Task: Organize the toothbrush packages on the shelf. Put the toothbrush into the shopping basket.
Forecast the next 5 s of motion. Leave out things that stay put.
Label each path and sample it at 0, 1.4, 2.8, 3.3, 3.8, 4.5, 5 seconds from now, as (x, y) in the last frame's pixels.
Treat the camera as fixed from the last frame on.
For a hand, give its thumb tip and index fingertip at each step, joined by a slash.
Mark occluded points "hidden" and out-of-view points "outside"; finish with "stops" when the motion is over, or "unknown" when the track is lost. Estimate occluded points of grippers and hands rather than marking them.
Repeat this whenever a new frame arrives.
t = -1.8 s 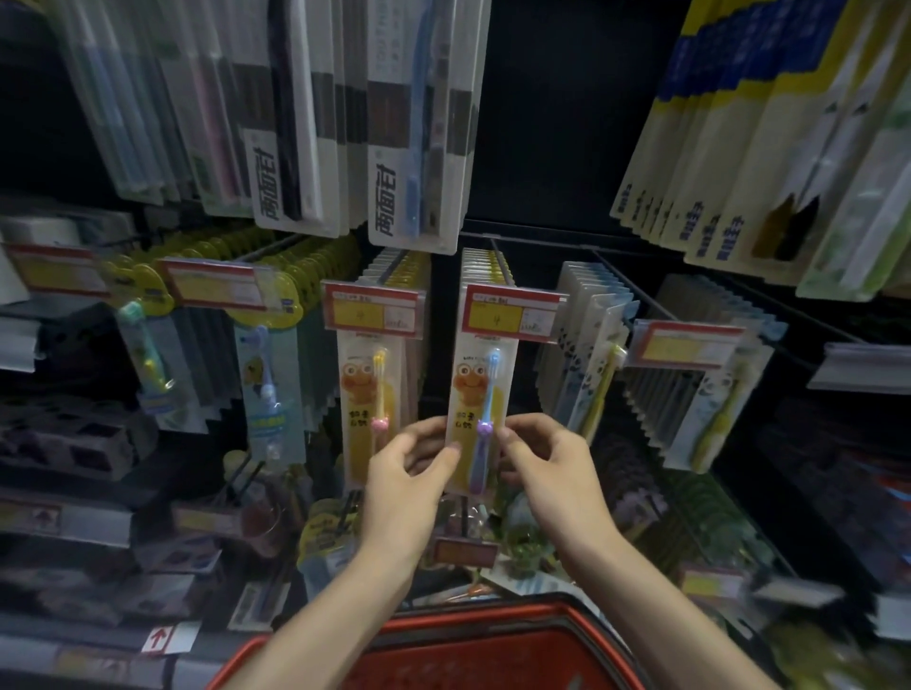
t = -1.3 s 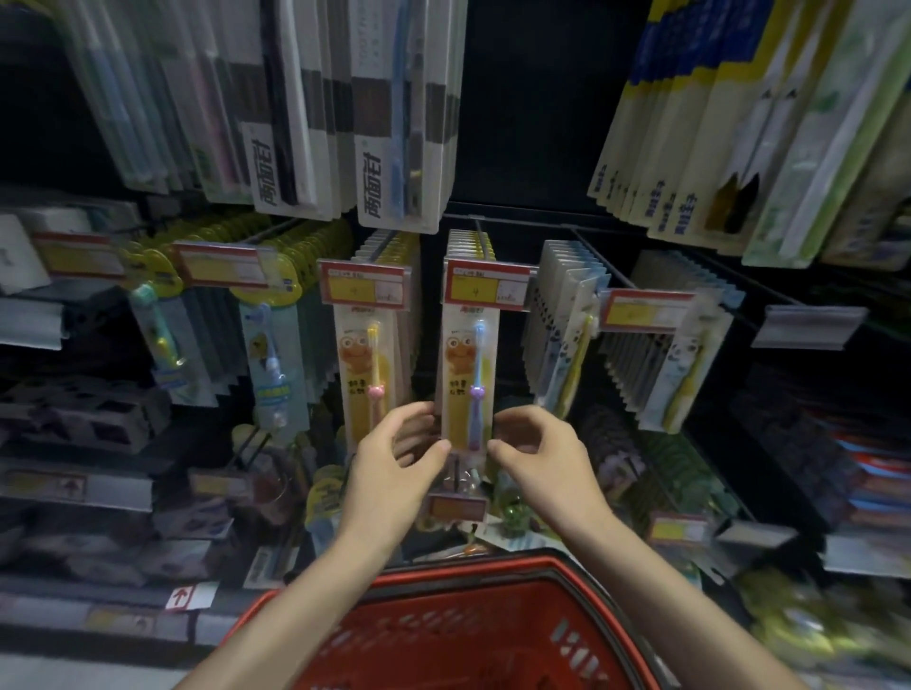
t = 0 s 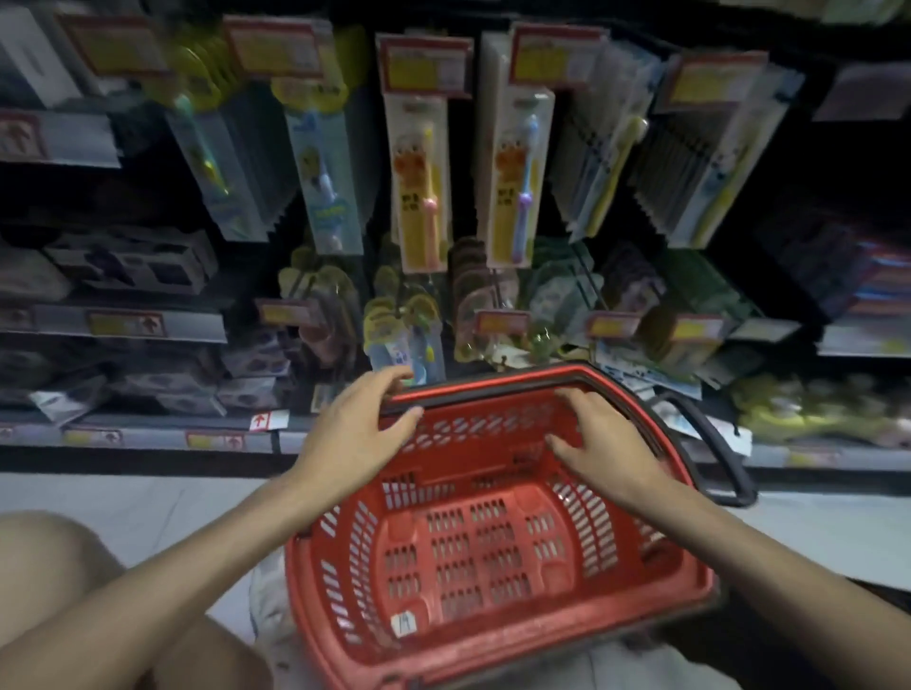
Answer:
red shopping basket: (491, 534) (486, 418) stops
white frog package with pink and yellow toothbrush: (419, 178) (419, 178) (435, 172) (446, 187) (423, 165) (424, 178) (417, 181)
left hand: (421, 405)/(415, 370) (401, 274)/(399, 247) (417, 217)/(404, 183) (409, 233)/(399, 197) (402, 233)/(392, 192) (405, 226)/(382, 184) (387, 244)/(381, 207)
right hand: (545, 441)/(554, 394) (421, 282)/(437, 240) (383, 183)/(432, 162) (400, 194)/(442, 176) (386, 169)/(433, 167) (384, 184)/(431, 184) (376, 213)/(434, 194)

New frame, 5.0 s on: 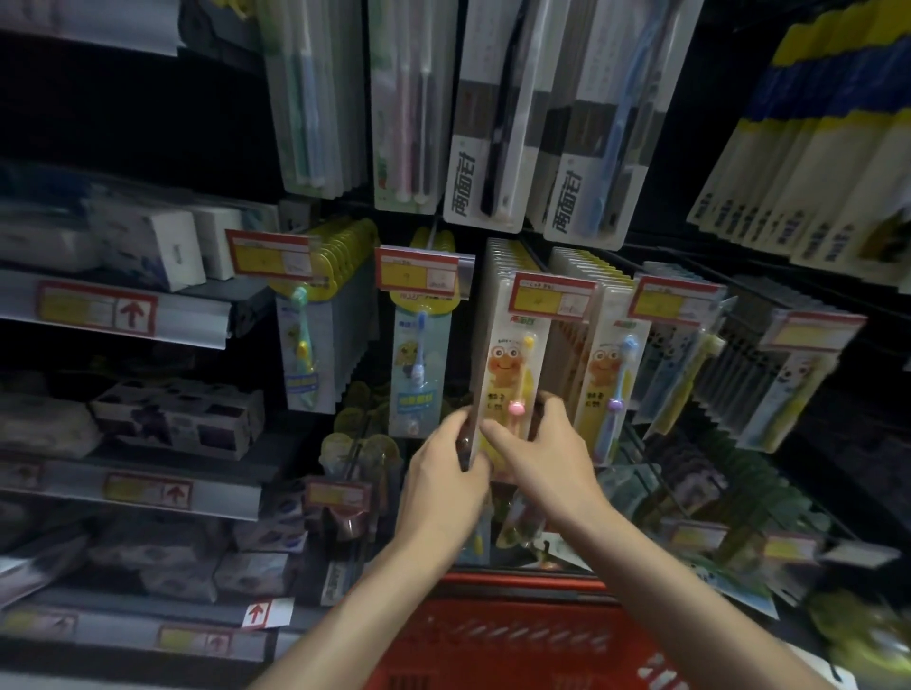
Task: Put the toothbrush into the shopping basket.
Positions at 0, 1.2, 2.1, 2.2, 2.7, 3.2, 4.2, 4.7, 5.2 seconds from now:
teal package with blue toothbrush: (420, 356) (434, 353) (434, 352) (435, 350) (432, 360) (430, 361) (424, 369) (428, 388) (439, 472)
left hand: (477, 442)/(469, 400) (391, 410)/(383, 370) (415, 399)/(391, 360) (415, 392)/(394, 351) (371, 362)/(388, 337) (385, 351)/(403, 344) (378, 359)/(406, 364) (378, 373)/(414, 374) (447, 467)/(445, 454)
right hand: (477, 415)/(525, 393) (388, 352)/(429, 338) (392, 353)/(429, 343) (392, 355)/(431, 342) (388, 363)/(415, 346) (386, 361)/(417, 342) (381, 364)/(417, 345) (378, 378)/(416, 358) (402, 487)/(427, 447)

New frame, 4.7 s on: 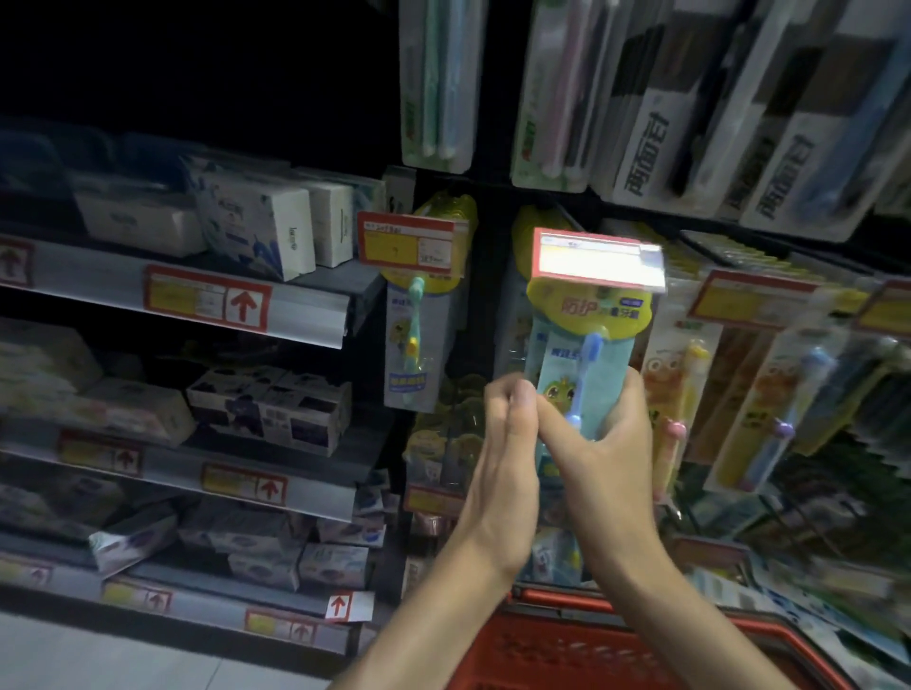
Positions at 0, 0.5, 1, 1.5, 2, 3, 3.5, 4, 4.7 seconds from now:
teal package with blue toothbrush: (576, 405) (584, 502) (646, 601) (630, 578) (597, 566) (406, 569) (397, 549) (425, 526) (408, 532)
bunch of teal packages with orange toothbrush: hidden (544, 478) (597, 560) (582, 597) (547, 578) (369, 562) (361, 543) (383, 518) (358, 534)
teal package with teal toothbrush: hidden (536, 330) (536, 330) (536, 330) (536, 330) (544, 317) (553, 327) (547, 332) (560, 363)
left hand: (522, 387)/(547, 383) (606, 505)/(586, 480) (659, 568)/(660, 554) (666, 542)/(632, 534) (556, 545)/(569, 524) (413, 541)/(403, 532) (406, 512)/(397, 508) (427, 497)/(419, 504) (424, 500)/(416, 494)
right hand: (523, 393)/(564, 369) (537, 517)/(563, 471) (638, 607)/(611, 561) (640, 657)/(624, 501) (602, 580)/(591, 531) (495, 374)/(547, 364) (510, 385)/(553, 366) (512, 396)/(550, 381) (515, 432)/(559, 418)

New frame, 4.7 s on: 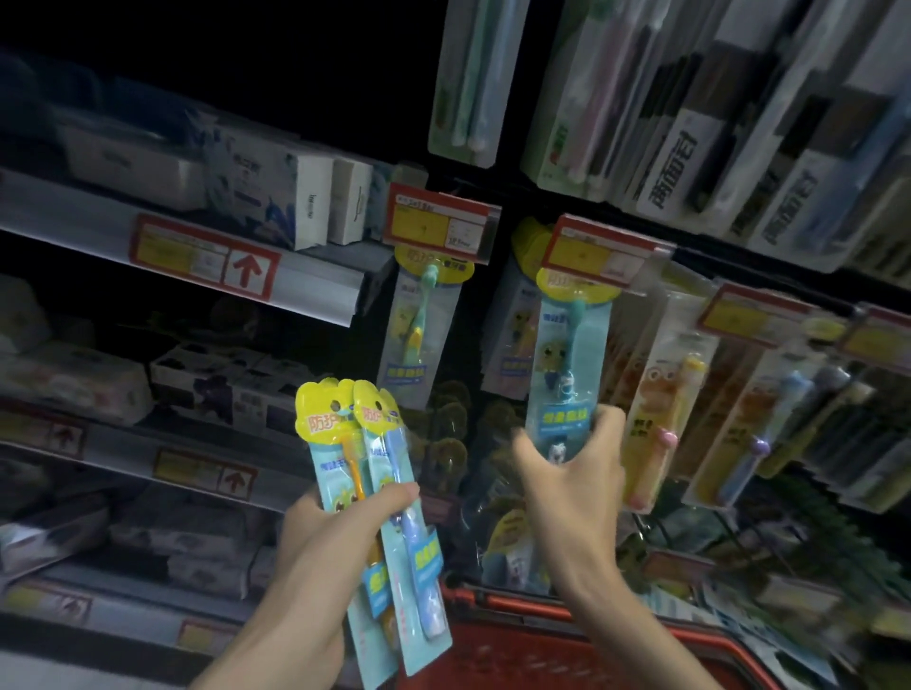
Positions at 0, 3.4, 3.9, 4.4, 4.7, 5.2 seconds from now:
bunch of teal packages with orange toothbrush: (349, 526) hidden hidden (173, 521) (121, 525) (282, 570)
teal package with teal toothbrush: (569, 363) hidden hidden (288, 543) (250, 536) (402, 617)
bunch of pale blue packages with green toothbrush: (419, 324) (429, 325) (442, 359) (414, 374) (479, 428) (712, 661)
right hand: (516, 430)/(561, 419) (392, 313)/(447, 283) (413, 325)/(445, 295) (379, 333)/(424, 308) (441, 388)/(422, 370) (650, 575)/(602, 549)

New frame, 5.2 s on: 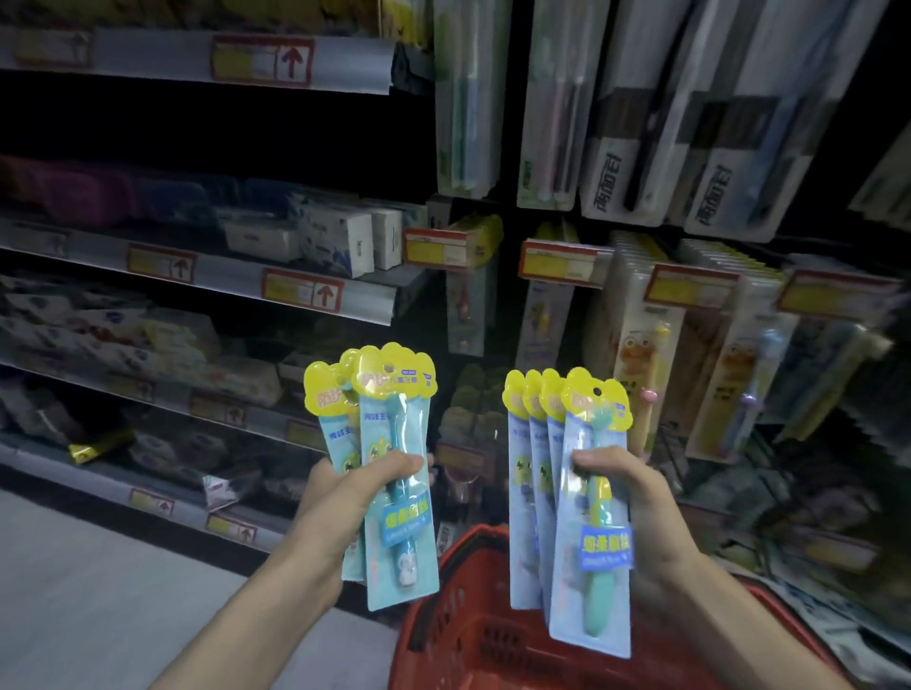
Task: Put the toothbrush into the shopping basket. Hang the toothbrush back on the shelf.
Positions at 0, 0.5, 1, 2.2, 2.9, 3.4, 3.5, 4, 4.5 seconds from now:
teal package with blue toothbrush: hidden hidden hidden hidden hidden (426, 450) (423, 442) (410, 428) (416, 408)
bunch of teal packages with orange toothbrush: (344, 462) (425, 542) (475, 631) (454, 587) (407, 476) (396, 446) (390, 442) (376, 431) (381, 408)
teal package with teal toothbrush: (399, 477) (481, 570) (528, 677) (509, 615) (460, 482) (457, 441) (467, 435) (476, 396) (472, 359)
bunch of pale blue packages with green toothbrush: (576, 505) (651, 612) outside outside (533, 664) (533, 664) (533, 664) hidden hidden
left hand: (420, 469)/(418, 456) (497, 558)/(502, 543) (536, 670)/(534, 644) (524, 609)/(511, 590) (476, 460)/(474, 455) (443, 418)/(465, 416) (450, 418)/(463, 413) (443, 395)/(426, 412) (437, 404)/(427, 402)
right hand: (570, 472)/(543, 458) (651, 555)/(604, 536) (653, 668)/(630, 664) outside (469, 472)/(472, 467) (475, 438)/(470, 435) (484, 433)/(486, 427) (488, 389)/(481, 380) (481, 357)/(484, 349)

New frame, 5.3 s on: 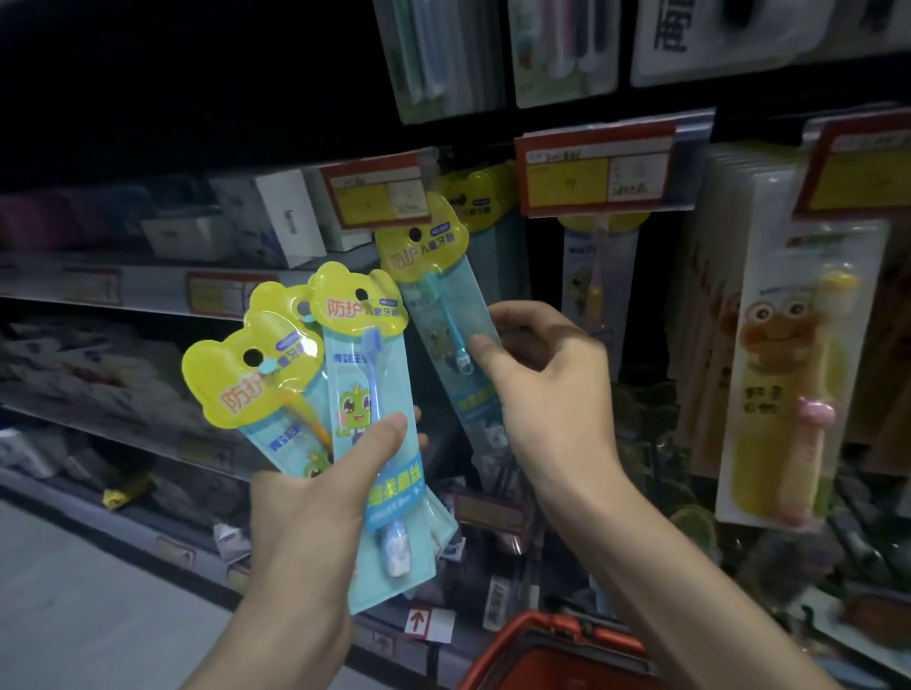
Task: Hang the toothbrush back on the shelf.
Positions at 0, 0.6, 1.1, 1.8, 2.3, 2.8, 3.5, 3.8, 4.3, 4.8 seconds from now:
teal package with blue toothbrush: (373, 434) (362, 440) (385, 441) (432, 454) (466, 431) (494, 355) (429, 324) (428, 322) (431, 336) (438, 331)
bunch of teal packages with orange toothbrush: (313, 448) (300, 457) (319, 445) (374, 469) (370, 485) (340, 472) (336, 479) (328, 481) (330, 461) (349, 432)
teal package with teal toothbrush: (453, 327) (449, 316) (466, 290) (433, 255) (433, 255) (433, 255) hidden hidden hidden hidden
left hand: (410, 422)/(403, 425) (388, 414)/(395, 421) (424, 406)/(408, 420) (429, 407)/(451, 414) (390, 407)/(416, 396) (362, 418)/(366, 411) (364, 424)/(366, 419) (353, 424)/(358, 419) (357, 410)/(360, 401) (385, 377)/(382, 379)
right hand: (479, 337)/(478, 323) (470, 316)/(475, 309) (473, 289)/(486, 293) (435, 396)/(428, 386) (457, 373)/(459, 362) (499, 322)/(502, 309) (433, 289)/(438, 282) (440, 292)/(443, 285) (440, 307)/(443, 297) (445, 299)/(448, 283)

